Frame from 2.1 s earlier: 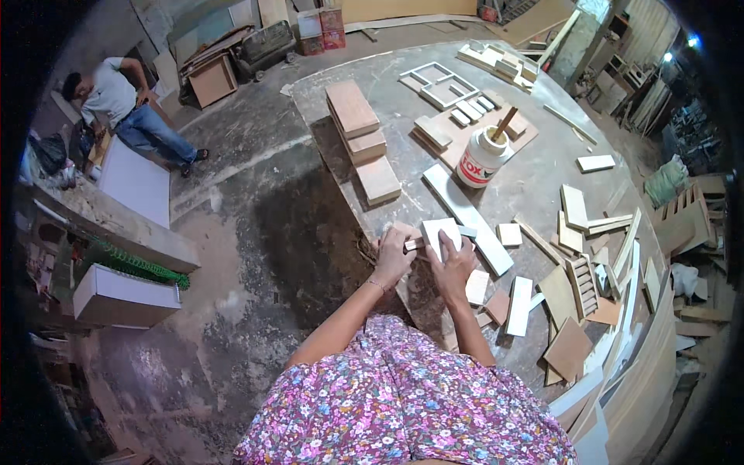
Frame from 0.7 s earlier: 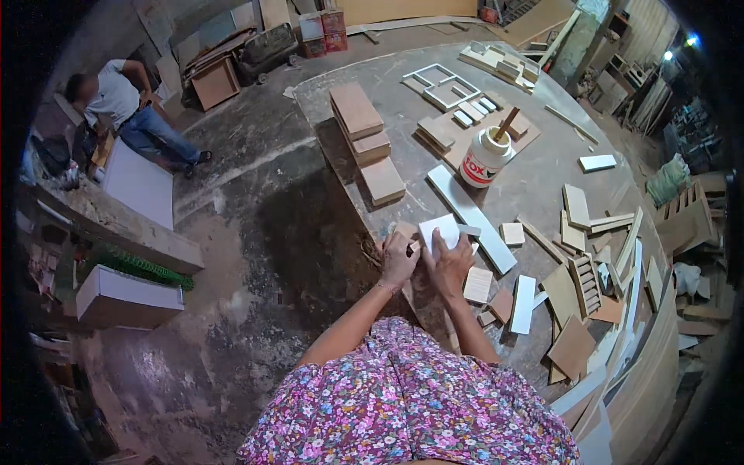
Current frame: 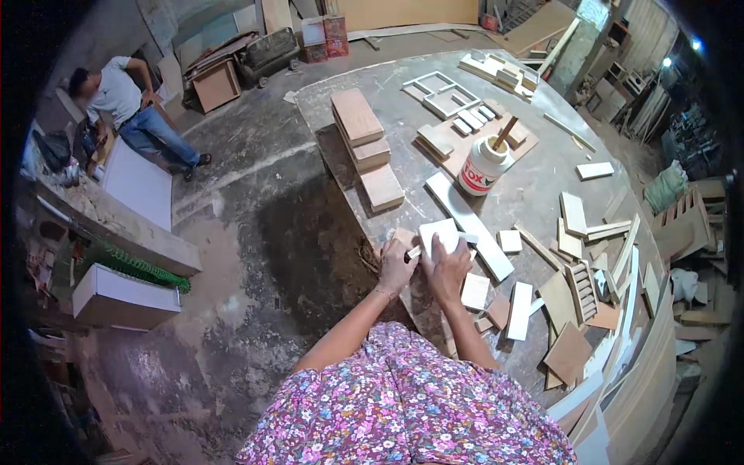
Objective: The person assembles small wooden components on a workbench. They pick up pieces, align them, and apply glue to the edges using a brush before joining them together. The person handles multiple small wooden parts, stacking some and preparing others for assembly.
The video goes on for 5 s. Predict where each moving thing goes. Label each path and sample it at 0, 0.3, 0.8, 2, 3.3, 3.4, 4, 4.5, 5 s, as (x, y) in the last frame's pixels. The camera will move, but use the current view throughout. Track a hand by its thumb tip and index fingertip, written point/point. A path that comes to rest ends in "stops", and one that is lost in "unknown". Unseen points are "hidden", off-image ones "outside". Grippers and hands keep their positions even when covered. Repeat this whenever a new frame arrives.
white square board with a hole: (439, 237) (442, 228) (444, 227) (436, 233) (431, 245) (431, 243) (448, 228) (436, 257) (436, 249)
left hand: (414, 256)/(408, 251) (415, 256)/(409, 252) (416, 256)/(409, 252) (413, 256)/(409, 254) (412, 259)/(408, 254) (411, 260)/(408, 253) (414, 257)/(409, 250) (403, 236)/(401, 224) (409, 256)/(401, 241)
right hand: (426, 255)/(437, 234) (429, 245)/(440, 225) (429, 246)/(440, 225) (425, 250)/(435, 231) (423, 262)/(428, 243) (422, 261)/(428, 242) (436, 244)/(444, 228) (428, 275)/(434, 257) (424, 268)/(432, 249)

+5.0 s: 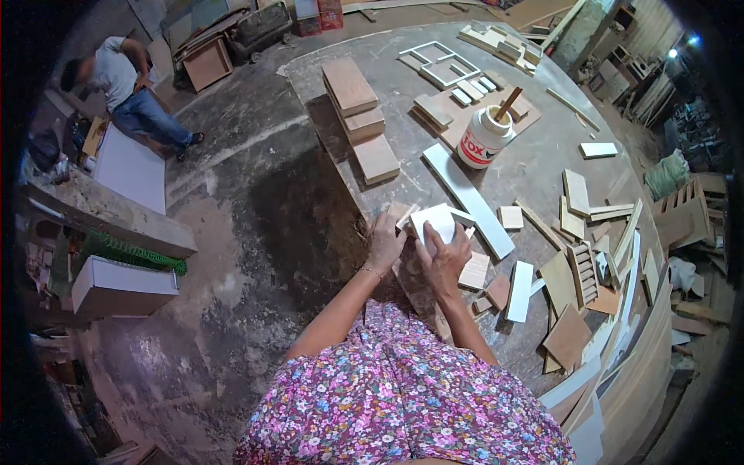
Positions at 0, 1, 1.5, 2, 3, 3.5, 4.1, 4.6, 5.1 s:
white square board with a hole: (434, 224) (427, 221) (431, 223) (482, 253) (500, 266) stops
left hand: (405, 231)/(397, 216) (404, 228)/(401, 217) (405, 225)/(399, 215) (398, 223)/(389, 219) (395, 216)/(396, 210) (402, 212)/(400, 199) (444, 232)/(447, 223) (445, 232)/(452, 219) (437, 235)/(442, 224)
right hand: (421, 245)/(429, 225) (416, 239)/(422, 222) (419, 245)/(427, 228) (454, 255)/(475, 238) (397, 234)/(416, 188) (409, 232)/(431, 203) (464, 244)/(474, 230) (463, 243)/(474, 232) (455, 237)/(468, 227)

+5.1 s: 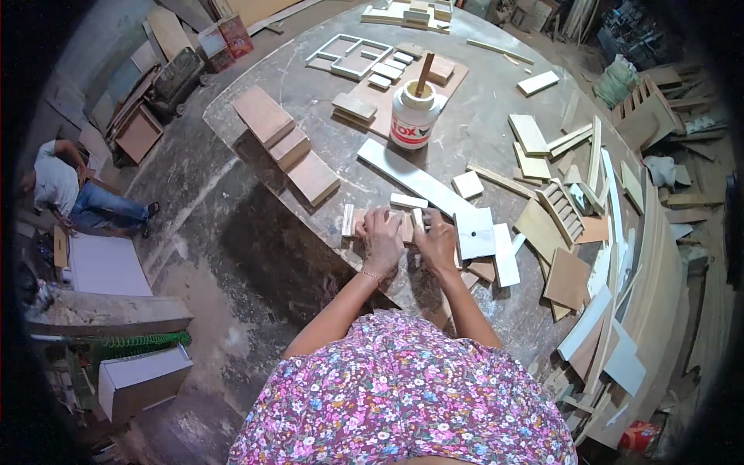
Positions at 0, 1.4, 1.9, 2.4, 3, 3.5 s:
left hand: (399, 230)/(400, 218) (388, 237)/(385, 192) (355, 253)/(337, 194) (359, 254)/(333, 194) (355, 248)/(338, 188) (352, 241)/(339, 186)
right hand: (417, 226)/(427, 210) (416, 251)/(417, 201) (419, 249)/(418, 198) (419, 254)/(426, 198) (414, 245)/(421, 196) (412, 246)/(420, 199)

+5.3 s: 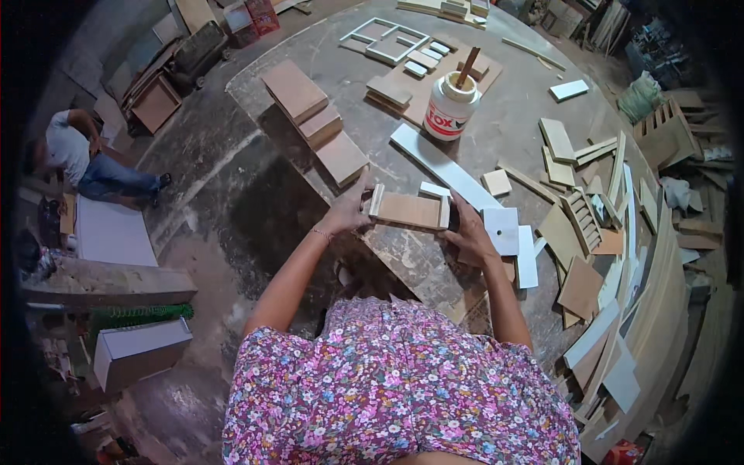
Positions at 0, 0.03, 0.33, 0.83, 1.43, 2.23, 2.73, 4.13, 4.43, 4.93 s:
small plywood block: (377, 200) (376, 201) (377, 200) (377, 201) (375, 204) (375, 206) (375, 205) (376, 201) (395, 183) (417, 146)
left hand: (372, 223)/(364, 166) (372, 222)/(364, 165) (377, 227)/(369, 163) (377, 226)/(369, 164) (374, 225)/(368, 168) (374, 226)/(366, 170) (373, 231)/(366, 171) (378, 209)/(370, 191) (389, 182)/(397, 174) (409, 141)/(420, 142)
right hand: (445, 236)/(455, 190) (445, 236)/(455, 190) (441, 237)/(455, 189) (440, 237)/(451, 197) (442, 236)/(451, 198) (441, 236)/(451, 197) (440, 238)/(451, 197) (447, 221)/(456, 209) (446, 208)/(456, 199) (449, 155)/(450, 160)

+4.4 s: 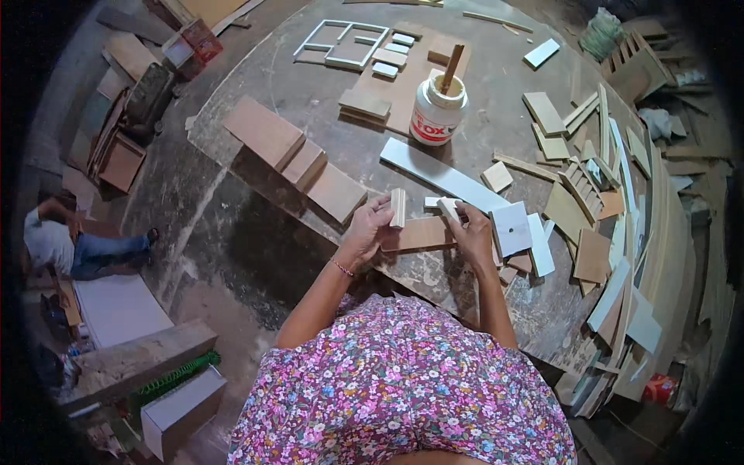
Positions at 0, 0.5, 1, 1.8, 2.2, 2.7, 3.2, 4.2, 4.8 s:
small plywood block: (398, 208) (411, 163) (423, 130) (430, 137) (431, 137) (430, 135) (428, 131) stops
left hand: (392, 209)/(396, 196) (402, 162)/(413, 158) (421, 135)/(432, 126) (434, 159)/(437, 157) (434, 165)/(432, 162) (437, 162)/(430, 155) (435, 154)/(431, 150) (428, 143)/(432, 111) (434, 137)/(423, 109)
right hand: (453, 218)/(460, 204) (448, 167)/(449, 170) (444, 135)/(449, 137) (435, 166)/(443, 155) (436, 166)/(446, 155) (440, 166)/(449, 156) (436, 159)/(446, 152) (462, 94)/(473, 89) (446, 76)/(455, 78)

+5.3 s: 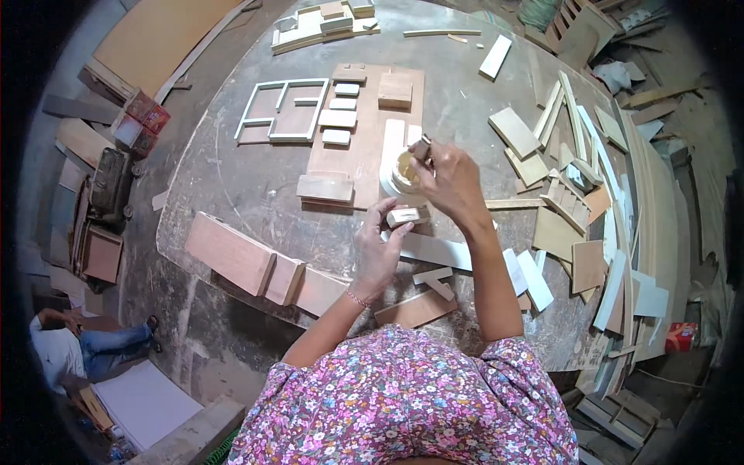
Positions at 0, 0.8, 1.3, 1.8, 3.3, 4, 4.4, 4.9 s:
small plywood block: (406, 216) (408, 215) (409, 214) (408, 217) (395, 196) (386, 208) (386, 204) (389, 210)
wooden-handled glue brush: (421, 150) (423, 151) (422, 153) (435, 149) (482, 177) (478, 208) (477, 215) (482, 208)
left hand: (407, 226)/(394, 200) (409, 222)/(400, 205) (407, 223)/(400, 207) (406, 223)/(395, 208) (384, 184)/(399, 182) (360, 187)/(388, 185) (355, 188)/(384, 183) (356, 191)/(387, 186)
right hand: (417, 160)/(422, 154) (414, 167)/(421, 158) (410, 168)/(422, 161) (423, 158)/(430, 154) (510, 178)/(509, 173) (499, 217)/(499, 189) (489, 220)/(490, 198) (494, 215)/(497, 198)

